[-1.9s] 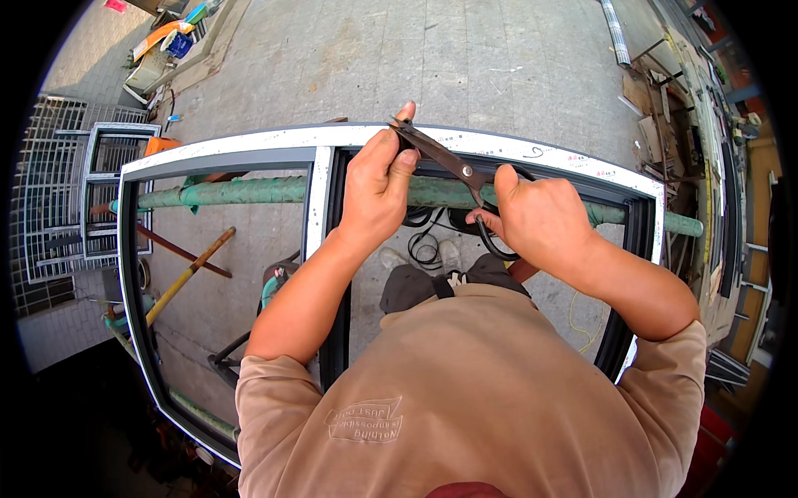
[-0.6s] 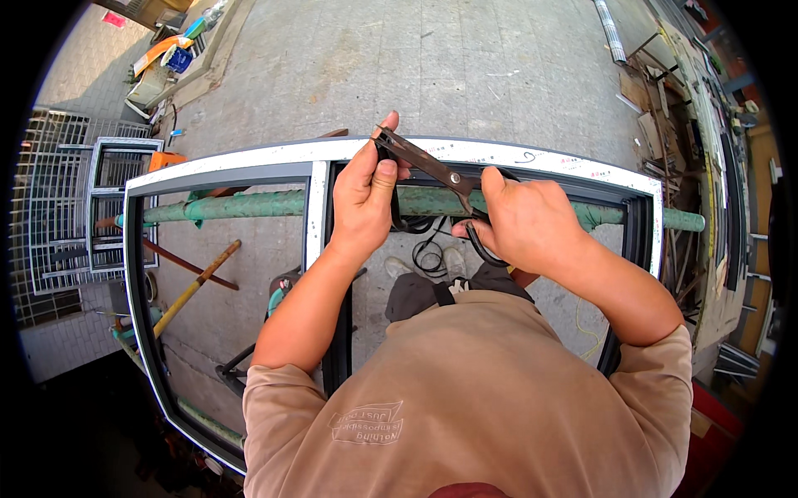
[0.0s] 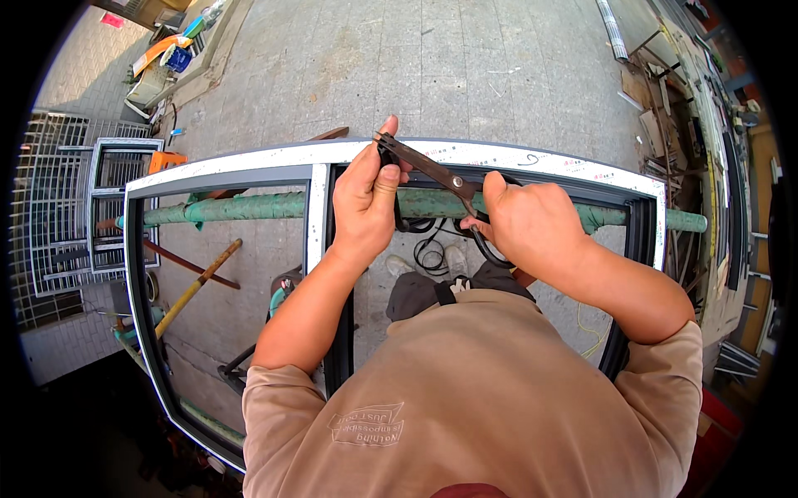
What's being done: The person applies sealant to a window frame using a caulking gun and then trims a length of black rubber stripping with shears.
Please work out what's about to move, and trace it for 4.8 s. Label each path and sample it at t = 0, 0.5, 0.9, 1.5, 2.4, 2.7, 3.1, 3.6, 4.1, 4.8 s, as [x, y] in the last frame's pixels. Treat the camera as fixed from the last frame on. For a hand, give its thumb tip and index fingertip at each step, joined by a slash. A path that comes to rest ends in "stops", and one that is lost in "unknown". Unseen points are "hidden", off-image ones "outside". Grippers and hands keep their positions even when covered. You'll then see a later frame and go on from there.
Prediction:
large metal shears with black handles: [458, 182] [459, 157] [464, 145] [433, 170] [434, 174] [432, 177] [432, 176] [428, 176] stops
left hand: [396, 161]/[389, 123] [392, 153]/[390, 121] [379, 150]/[395, 121] [393, 157]/[405, 140] [394, 156]/[396, 136] [393, 160]/[390, 134] [392, 162]/[391, 136] [389, 161]/[374, 142] stops
right hand: [479, 223]/[506, 208] [475, 198]/[506, 186] [456, 198]/[497, 184] [431, 223]/[476, 203] [421, 242]/[478, 210] [421, 247]/[476, 216] [431, 235]/[479, 212] [423, 238]/[474, 211] [419, 238]/[463, 219] [424, 231]/[470, 216]

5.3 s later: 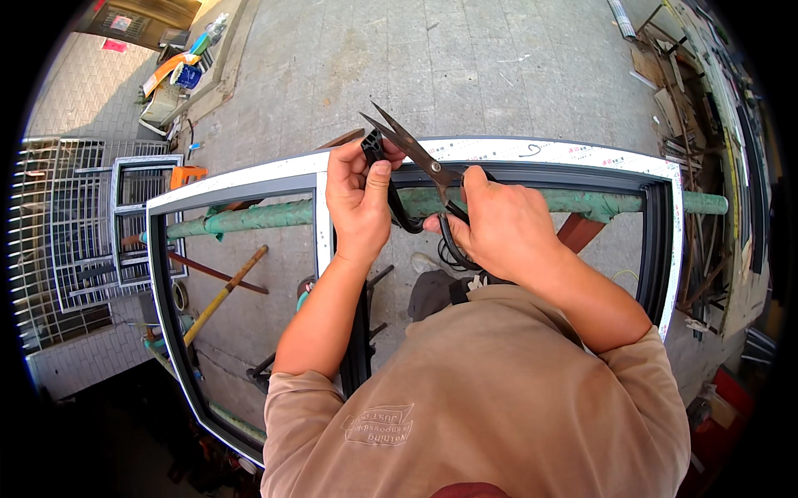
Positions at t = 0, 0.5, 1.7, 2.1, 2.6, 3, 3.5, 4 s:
large metal shears with black handles: [435, 167] [429, 178] [452, 138] [463, 141] [509, 108] [517, 109] [534, 166] [516, 223]
black rubber sealing strip: [374, 152] [376, 157] [382, 150] [395, 159] [393, 170] [403, 170] [437, 220] [421, 260]
left hand: [385, 160]/[374, 143] [389, 165]/[375, 144] [379, 153]/[381, 142] [374, 155]/[393, 146] [370, 155]/[406, 159] [402, 175]/[414, 176] [433, 237]/[459, 211] [407, 286]/[425, 264]
right hand: [435, 222]/[483, 200] [428, 235]/[476, 213] [445, 195]/[489, 180] [461, 200]/[502, 181] [503, 167]/[544, 148] [512, 169]/[553, 153] [543, 226]/[564, 171] [544, 259]/[546, 191]

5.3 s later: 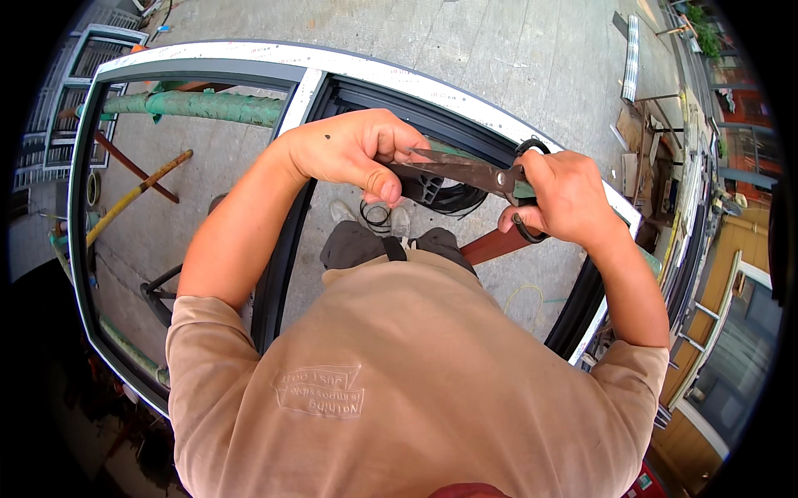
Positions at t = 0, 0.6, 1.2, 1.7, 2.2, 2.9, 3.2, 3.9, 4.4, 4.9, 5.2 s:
large metal shears with black handles: [501, 179] [529, 131] [456, 149] [454, 149] [483, 133] [455, 154] [459, 160] [455, 158] [477, 122] [487, 127] [509, 131]
black rubber sealing strip: [415, 184] [417, 98] [407, 96] [406, 98] [406, 102] [404, 102] [409, 109] [413, 111] [416, 103] [424, 106] [429, 121]
left hand: [399, 212]/[422, 193] [413, 109]/[459, 99] [424, 130]/[443, 91] [426, 129]/[444, 94] [418, 125]/[439, 87] [426, 124]/[427, 65] [429, 123]/[436, 101] [431, 124]/[434, 77] [429, 119]/[440, 92] [423, 117]/[447, 100] [431, 118]/[450, 117]
right hand: [502, 219]/[532, 174] [499, 185]/[536, 176] [434, 208]/[497, 181] [436, 209]/[497, 184] [461, 189]/[510, 178] [436, 209]/[494, 193] [438, 212]/[496, 200] [441, 205]/[488, 201] [447, 168]/[497, 168] [463, 177]/[513, 166] [493, 184]/[542, 161]

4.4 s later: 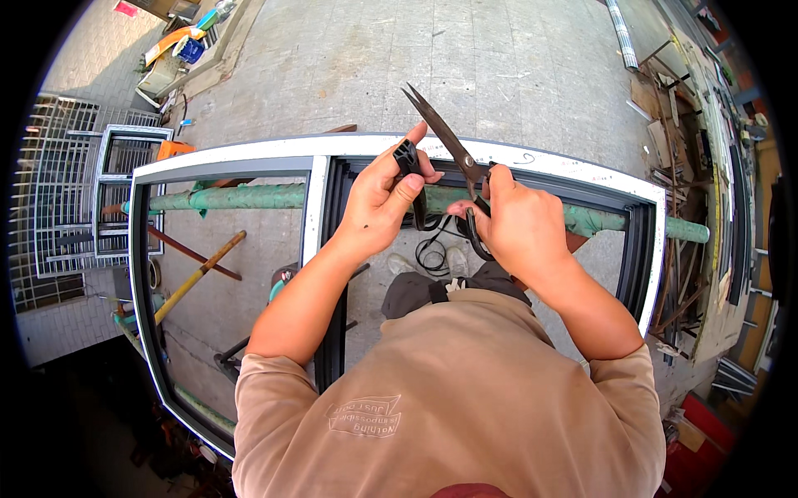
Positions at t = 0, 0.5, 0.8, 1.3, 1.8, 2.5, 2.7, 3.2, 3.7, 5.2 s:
large metal shears with black handles: [469, 161] [479, 162] [499, 159] [525, 152] [524, 207] [516, 220] [514, 220] [516, 217] [527, 177] [451, 220]
black rubber sealing strip: [409, 162] [414, 163] [422, 176] [424, 195] [428, 225] [422, 237] [420, 239] [424, 235] [428, 181] [408, 181]
left hand: [421, 174]/[429, 144] [412, 176]/[435, 149] [419, 175]/[444, 164] [436, 217]/[453, 199] [420, 242]/[446, 225] [416, 265]/[443, 242] [409, 267]/[436, 247] [421, 262]/[444, 240] [436, 199]/[443, 189] [417, 186]/[416, 141]
right hand: [455, 210]/[500, 196] [471, 215]/[514, 189] [500, 213]/[538, 175] [531, 204]/[556, 166] [540, 245]/[552, 187] [540, 242]/[548, 194] [537, 233]/[546, 194] [537, 222]/[546, 195] [521, 229]/[554, 189] [438, 273]/[487, 261]

